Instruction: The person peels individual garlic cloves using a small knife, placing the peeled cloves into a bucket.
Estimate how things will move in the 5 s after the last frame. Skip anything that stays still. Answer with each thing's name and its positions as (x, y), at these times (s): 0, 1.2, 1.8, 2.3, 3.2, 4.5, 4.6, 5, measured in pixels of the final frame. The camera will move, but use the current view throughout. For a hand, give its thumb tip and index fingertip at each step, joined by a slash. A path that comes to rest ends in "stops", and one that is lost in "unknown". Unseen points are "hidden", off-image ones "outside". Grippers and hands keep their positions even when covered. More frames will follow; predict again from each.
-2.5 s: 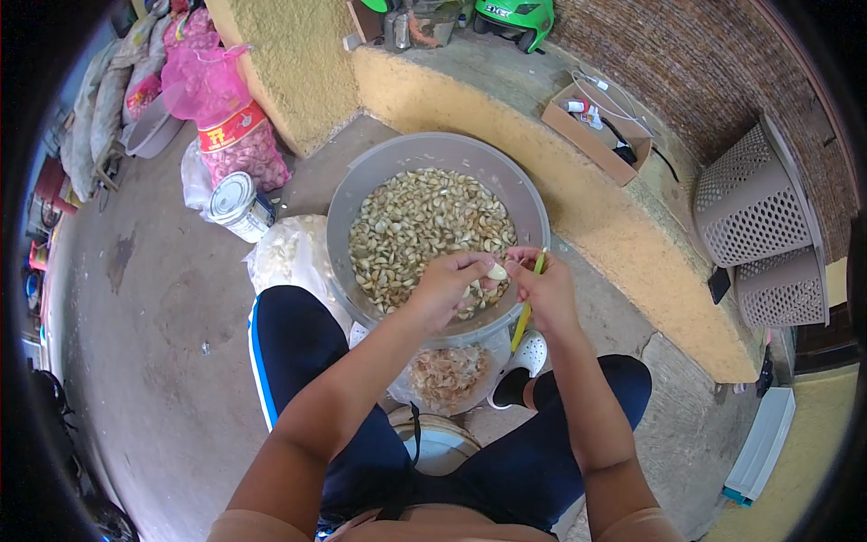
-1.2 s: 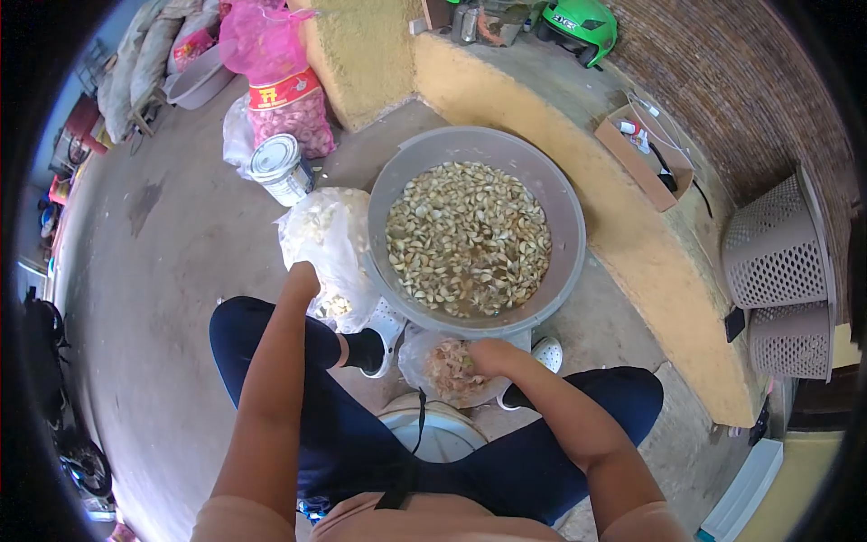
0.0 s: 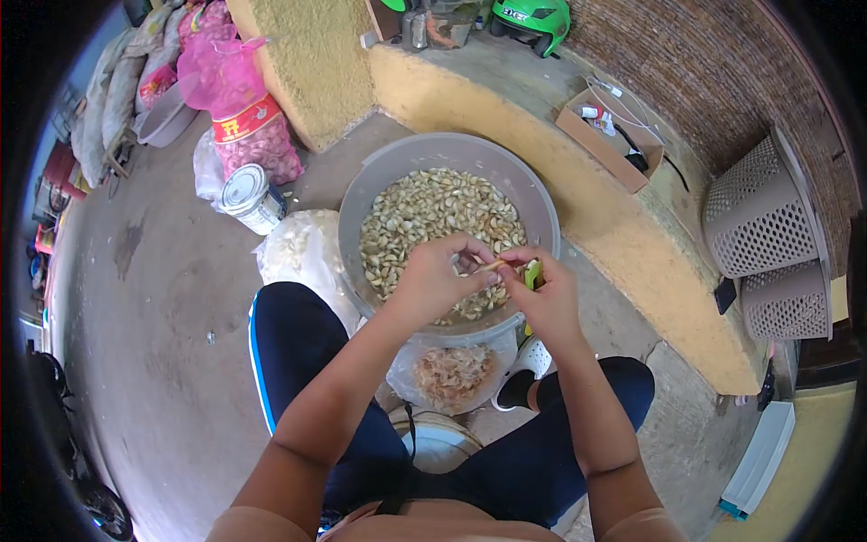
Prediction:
small yellow-green knife: (531, 279) (534, 279) (534, 282) (532, 281) (547, 280) (550, 284) (549, 282) (552, 276)
garlic clove: (492, 267) (513, 274) (512, 277) (513, 270) (518, 251) (517, 256) stops
left hand: (490, 278)/(486, 264) (510, 262)/(521, 263) (507, 263)/(516, 269) (508, 263)/(511, 260) (510, 259)/(508, 248) (506, 264)/(504, 256) stops
right hand: (502, 272)/(506, 258) (502, 293)/(514, 276) (497, 295)/(525, 281) (499, 289)/(524, 280) (522, 269)/(529, 261) stops

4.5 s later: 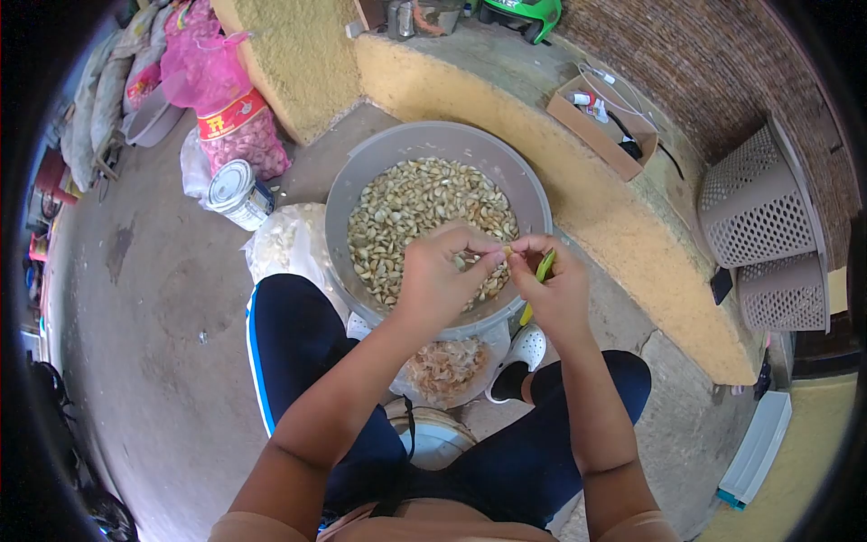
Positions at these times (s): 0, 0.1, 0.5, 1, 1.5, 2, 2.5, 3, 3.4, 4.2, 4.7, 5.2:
small yellow-green knife: (540, 278) (540, 276) (543, 269) (534, 271) (472, 316) (495, 303) (523, 288) (540, 289) (543, 304) stops
garlic clove: (505, 249) (503, 251) (506, 252) (505, 253) (467, 220) (472, 239) (488, 245) (502, 265) (521, 253) (513, 265) (504, 265) (516, 258)
left hand: (493, 258)/(491, 250) (492, 257)/(490, 249) (493, 259)/(493, 252) (492, 257)/(493, 251) (458, 220)/(458, 220) (457, 235)/(462, 233) (478, 246)/(477, 238) (491, 268)/(490, 256) (489, 270)/(486, 260) (495, 274)/(494, 272) (490, 270)/(488, 264) (463, 275)/(461, 269)
right hand: (512, 262)/(517, 254) (511, 262)/(514, 253) (511, 264)/(518, 253) (510, 268)/(518, 256) (466, 325)/(471, 310) (461, 355)/(464, 351) (491, 257)/(491, 247) (502, 275)/(505, 266) (525, 257)/(519, 255) (519, 264)/(507, 260) (499, 276)/(498, 257) (513, 265)/(508, 248)

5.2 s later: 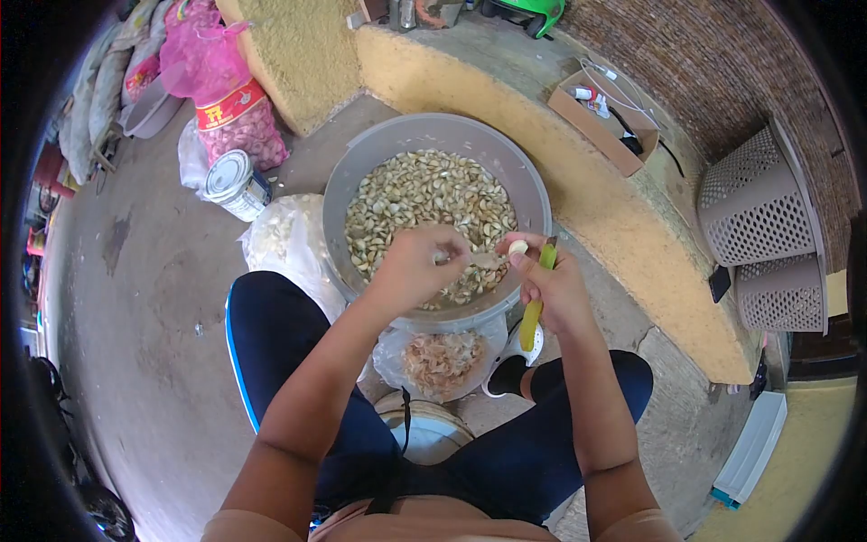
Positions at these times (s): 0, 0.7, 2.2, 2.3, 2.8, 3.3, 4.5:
small yellow-green knife: (538, 293) (504, 296) (461, 331) (464, 323) (506, 278) stops
garlic clove: (518, 248) (472, 257) hidden hidden hidden hidden hidden
garlic clove: hidden hidden hidden (419, 253) (481, 275) (490, 260) (488, 264)
left hand: (463, 264)/(461, 258) (447, 340)/(454, 333) (408, 234)/(412, 256) (413, 230)/(417, 261) (490, 243)/(481, 274) (492, 232)/(475, 266) (484, 228)/(487, 262)
right hand: (514, 255)/(509, 238) (473, 264)/(475, 262) (460, 333)/(467, 323) (458, 332)/(465, 322) (472, 293)/(482, 275) (468, 280)/(491, 273) (474, 285)/(510, 276)

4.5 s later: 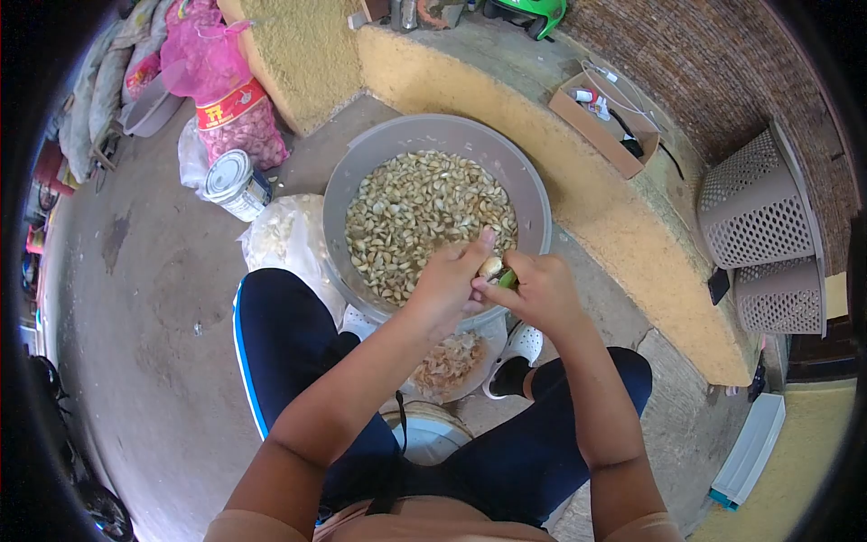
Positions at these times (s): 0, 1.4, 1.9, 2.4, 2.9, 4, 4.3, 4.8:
small yellow-green knife: (507, 279) (488, 326) (516, 285) (541, 286) (537, 289) (545, 296) (537, 290) (541, 288)
garlic clove: (490, 267) (480, 232) (496, 241) (516, 251) (506, 270) (515, 269) stops
left hand: (486, 231)/(489, 266) (461, 222)/(480, 225) (482, 241)/(491, 232) (502, 258)/(502, 246) (499, 270)/(495, 271) (500, 257)/(502, 255) (503, 267)/(499, 269) (500, 263)/(497, 257)
right hand: (476, 288)/(511, 279) (479, 342)/(501, 329) (491, 286)/(493, 277) (512, 262)/(520, 246) (507, 286)/(519, 261) (521, 282)/(520, 263) stops

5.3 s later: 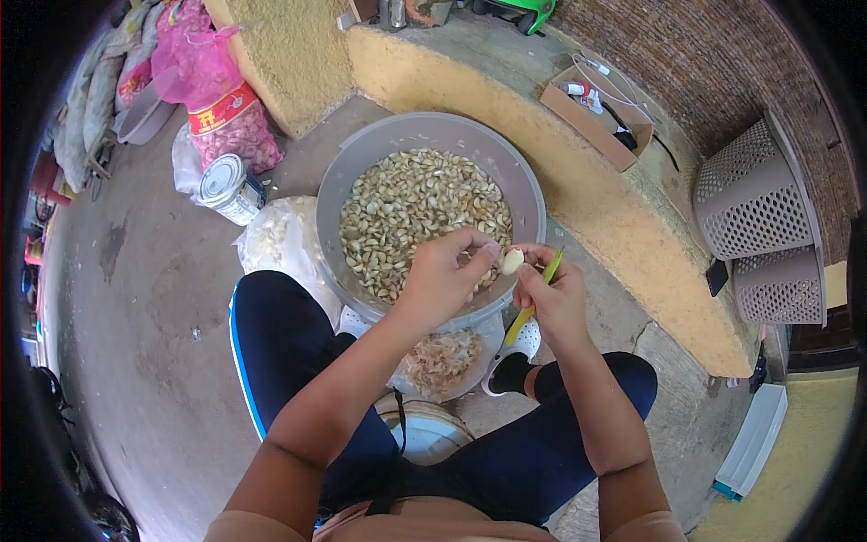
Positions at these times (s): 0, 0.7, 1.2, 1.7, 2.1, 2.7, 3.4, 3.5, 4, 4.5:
small yellow-green knife: (535, 295) (526, 299) (523, 306) (501, 320) (492, 322) (488, 327) (294, 297) (307, 290) (456, 301) (475, 331)
garlic clove: (512, 262) (500, 262) (505, 264) (490, 280) (494, 289) hidden hidden hidden hidden hidden
left hand: (497, 253)/(494, 253) (492, 263)/(487, 265) (473, 268)/(472, 260) (466, 295)/(466, 279) (463, 323)/(457, 314) (410, 351)/(405, 350) (419, 352)/(423, 336) (419, 349)/(424, 333) (440, 357)/(447, 344) (441, 294)/(471, 315)
right hand: (520, 265)/(512, 253) (509, 265)/(502, 252) (514, 260)/(498, 260) (498, 272)/(478, 275) (496, 282)/(482, 286) (466, 297)/(465, 308) (292, 310)/(303, 305) (303, 301)/(315, 300) (445, 318)/(450, 312) (458, 343)/(462, 320)

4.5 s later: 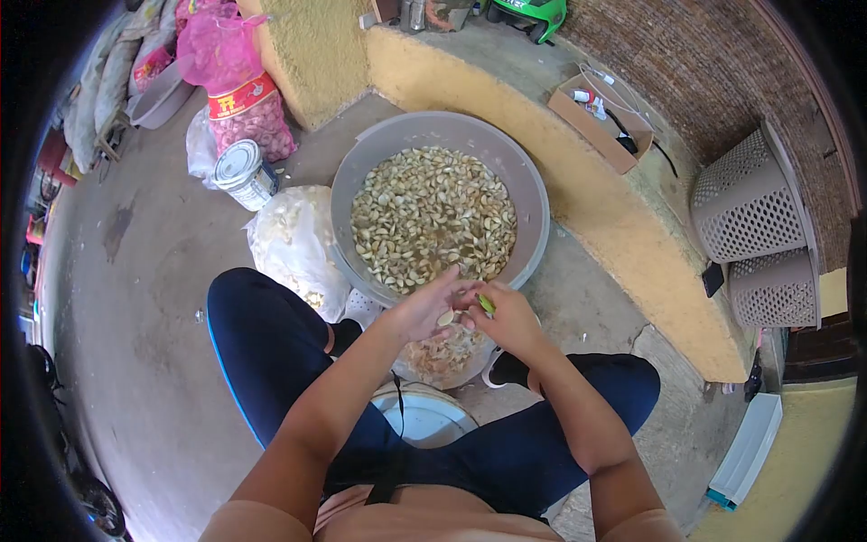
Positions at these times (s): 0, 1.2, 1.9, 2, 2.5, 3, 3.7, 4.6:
small yellow-green knife: (485, 304) (354, 274) (460, 254) (497, 257) (526, 253) (520, 255) (517, 249) (517, 241)
left hand: (456, 267)/(481, 291) (444, 347)/(452, 339) (437, 356)/(444, 347) (443, 345)/(448, 337) (389, 212)/(384, 210) (404, 203)/(391, 187) (410, 218)/(405, 207) (466, 191)/(474, 185)
right hand: (469, 313)/(474, 293) (355, 290)/(361, 286) (448, 263)/(457, 262) (482, 264)/(483, 263) (524, 259)/(521, 249) (526, 259)/(512, 245) (521, 255)/(512, 240) (503, 229)/(512, 229)

